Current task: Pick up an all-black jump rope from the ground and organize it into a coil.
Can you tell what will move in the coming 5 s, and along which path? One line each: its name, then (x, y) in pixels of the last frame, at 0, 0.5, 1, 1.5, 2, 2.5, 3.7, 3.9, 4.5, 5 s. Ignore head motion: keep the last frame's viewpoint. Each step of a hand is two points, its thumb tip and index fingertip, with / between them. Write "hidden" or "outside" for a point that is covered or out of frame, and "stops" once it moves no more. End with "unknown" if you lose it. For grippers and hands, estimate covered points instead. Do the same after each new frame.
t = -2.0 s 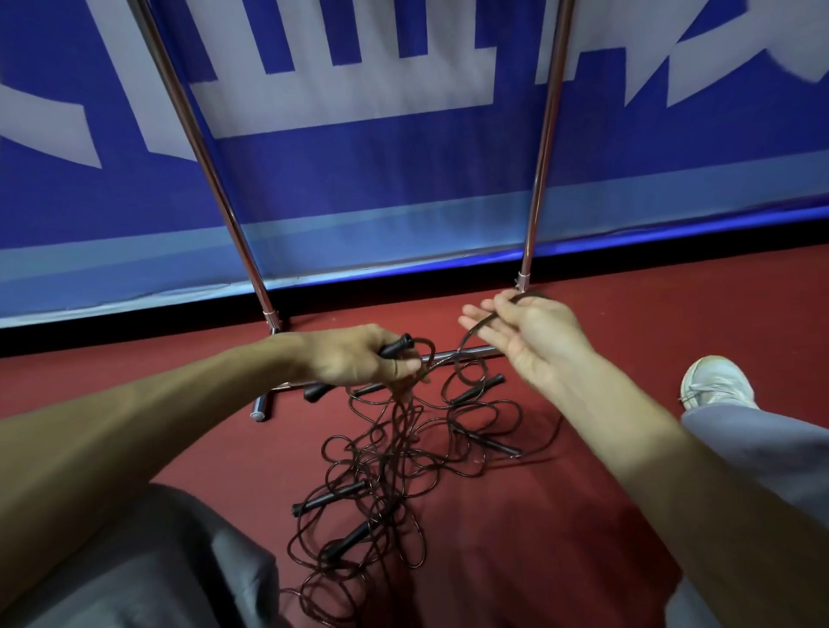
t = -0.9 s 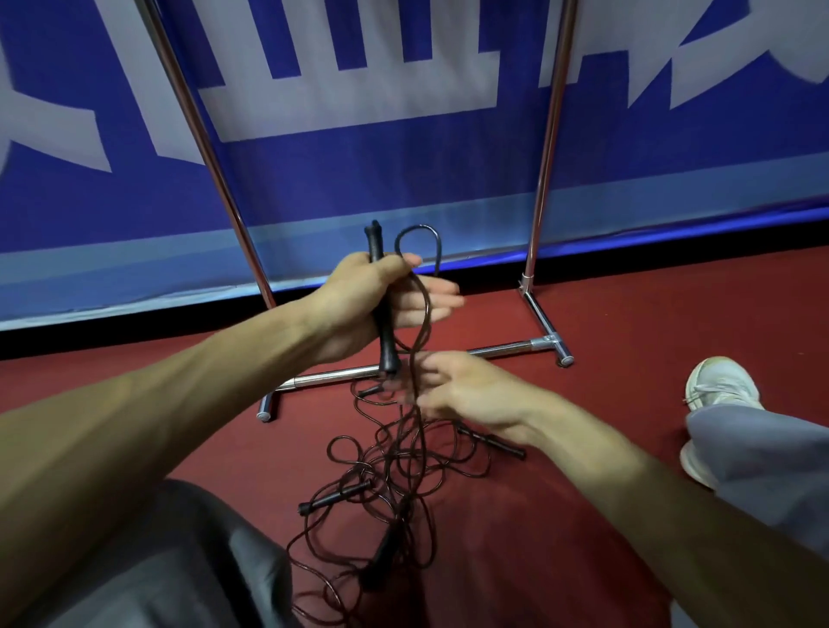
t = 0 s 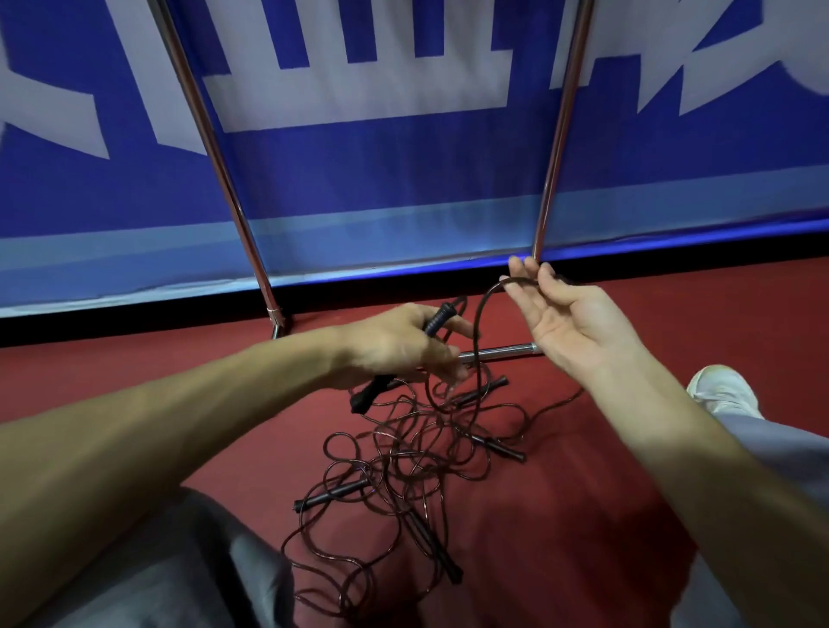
all-black jump rope: (427, 333) (391, 298) (372, 293) (434, 366) (453, 361) (377, 303) (416, 362) (377, 341) (410, 360) (434, 349)
left hand: (457, 351)/(471, 339) (425, 246)/(431, 256) (398, 234)/(406, 233) (446, 397)/(471, 386) (492, 383)/(509, 383) (412, 232)/(416, 243) (448, 372)/(430, 384) (382, 359)/(364, 366) (420, 383)/(387, 357) (442, 370)/(418, 360)
right hand: (528, 273)/(530, 263) (479, 325)/(458, 303) (438, 365)/(436, 367) (516, 287)/(510, 285) (529, 292)/(523, 295) (461, 412)/(417, 398) (519, 307)/(518, 286) (470, 339)/(455, 344) (445, 317)/(425, 376) (441, 324)/(455, 361)

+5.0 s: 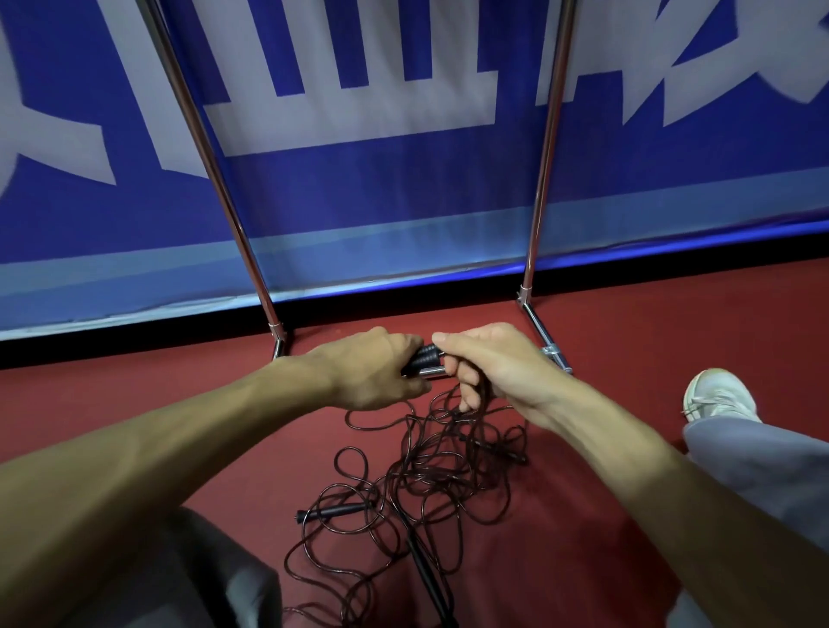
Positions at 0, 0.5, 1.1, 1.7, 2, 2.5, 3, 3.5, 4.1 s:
all-black jump rope: (425, 359) (441, 312) (448, 320) (382, 240) (381, 243) (395, 300) (451, 350) (393, 295) (411, 346)
left hand: (433, 379)/(410, 370) (437, 329)/(417, 343) (442, 337)/(432, 346) (399, 258)/(393, 274) (398, 254)/(393, 271) (405, 304)/(369, 331) (450, 335)/(411, 377) (380, 264)/(398, 299) (410, 300)/(356, 346)
right hand: (430, 335)/(444, 370) (482, 274)/(490, 315) (509, 278)/(488, 321) (410, 384)/(411, 383) (405, 418)/(404, 425) (442, 354)/(438, 354) (478, 308)/(489, 308) (413, 403)/(410, 389) (444, 337)/(447, 334)

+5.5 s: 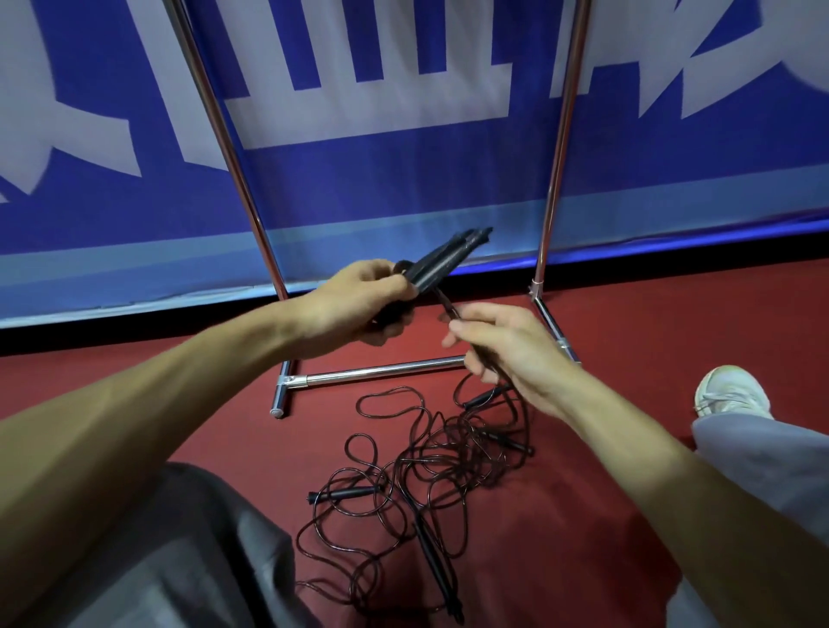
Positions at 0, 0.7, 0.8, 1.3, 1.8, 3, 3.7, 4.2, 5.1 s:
all-black jump rope: (427, 274) (388, 355) (398, 357) (451, 383) (406, 308) (452, 295) (445, 361) (463, 360) (427, 287)
left hand: (412, 292)/(411, 289) (374, 376)/(388, 339) (377, 374)/(394, 340) (448, 423)/(428, 385) (389, 332)/(404, 287) (460, 315)/(435, 332) (434, 377)/(419, 359) (458, 382)/(456, 371) (428, 311)/(426, 319)
right hand: (451, 326)/(442, 325) (442, 355)/(416, 367) (456, 335)/(430, 340) (451, 327)/(461, 323) (422, 416)/(406, 361) (431, 343)/(430, 396) (457, 321)/(458, 335) (466, 312)/(463, 330) (443, 330)/(421, 326)

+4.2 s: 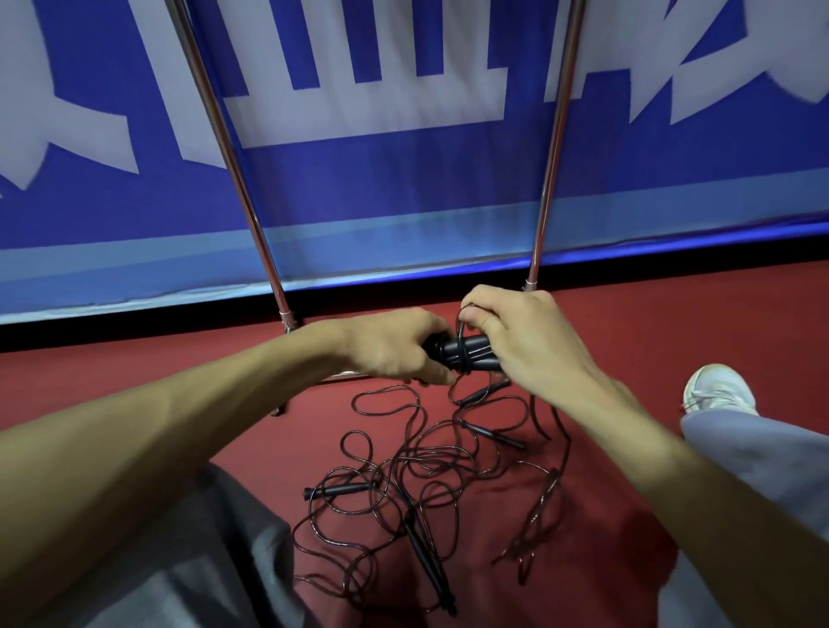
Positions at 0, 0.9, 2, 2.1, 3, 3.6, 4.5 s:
all-black jump rope: (460, 352) (425, 282) (451, 307) (437, 295) (425, 355) (434, 327) (401, 353)
left hand: (455, 374)/(453, 363) (426, 305)/(424, 313) (461, 321)/(431, 320) (439, 293)/(418, 302) (417, 383)/(419, 352) (449, 333)/(432, 328) (398, 371)/(403, 344)
right hand: (463, 306)/(460, 323) (441, 323)/(419, 320) (471, 327)/(456, 331) (441, 336)/(434, 352) (446, 330)/(447, 320) (456, 341)/(451, 364) (413, 369)/(438, 389)

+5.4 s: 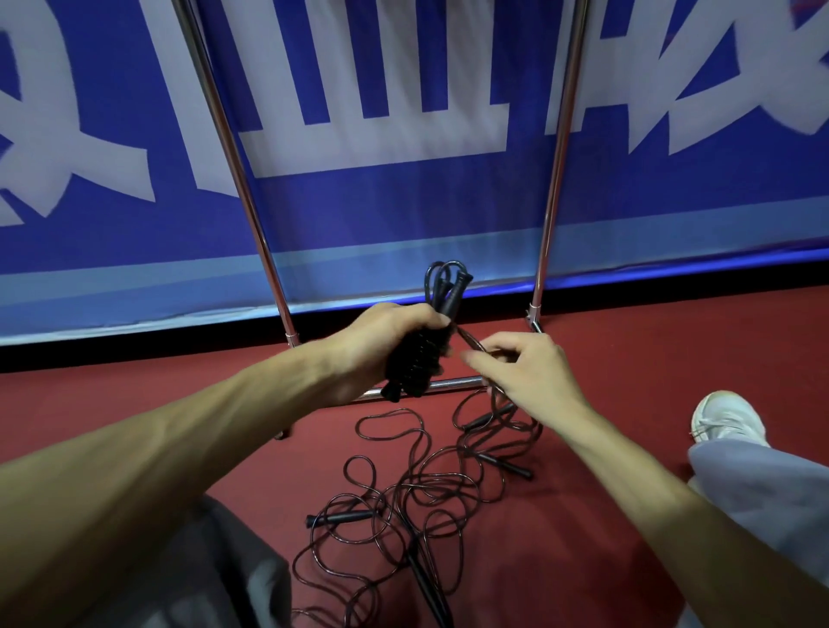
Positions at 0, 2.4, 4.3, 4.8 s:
all-black jump rope: (424, 339) (455, 427) (448, 389) (441, 425)
left hand: (445, 320)/(453, 337) (495, 451)/(476, 442) unknown
right hand: (462, 351)/(470, 365) (479, 353)/(471, 362) (433, 403)/(447, 420) (447, 354)/(455, 379)

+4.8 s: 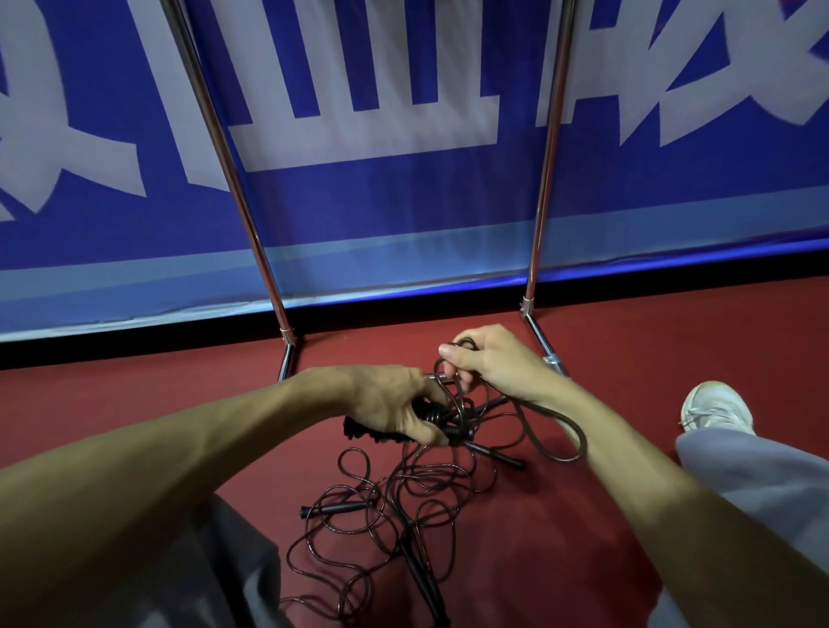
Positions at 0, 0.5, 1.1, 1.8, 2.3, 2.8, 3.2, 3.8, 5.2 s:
all-black jump rope: (427, 414) (431, 394) (406, 378) (384, 330) (391, 298) (379, 295) (425, 341) (475, 380) (385, 325)
right hand: (433, 345)/(441, 370) (457, 333)/(454, 348) (455, 354)/(439, 341) (420, 352)/(431, 384) (438, 338)/(424, 340) (438, 330)/(424, 361) (446, 390)/(470, 399) (478, 326)/(478, 328) (434, 368)/(435, 383)

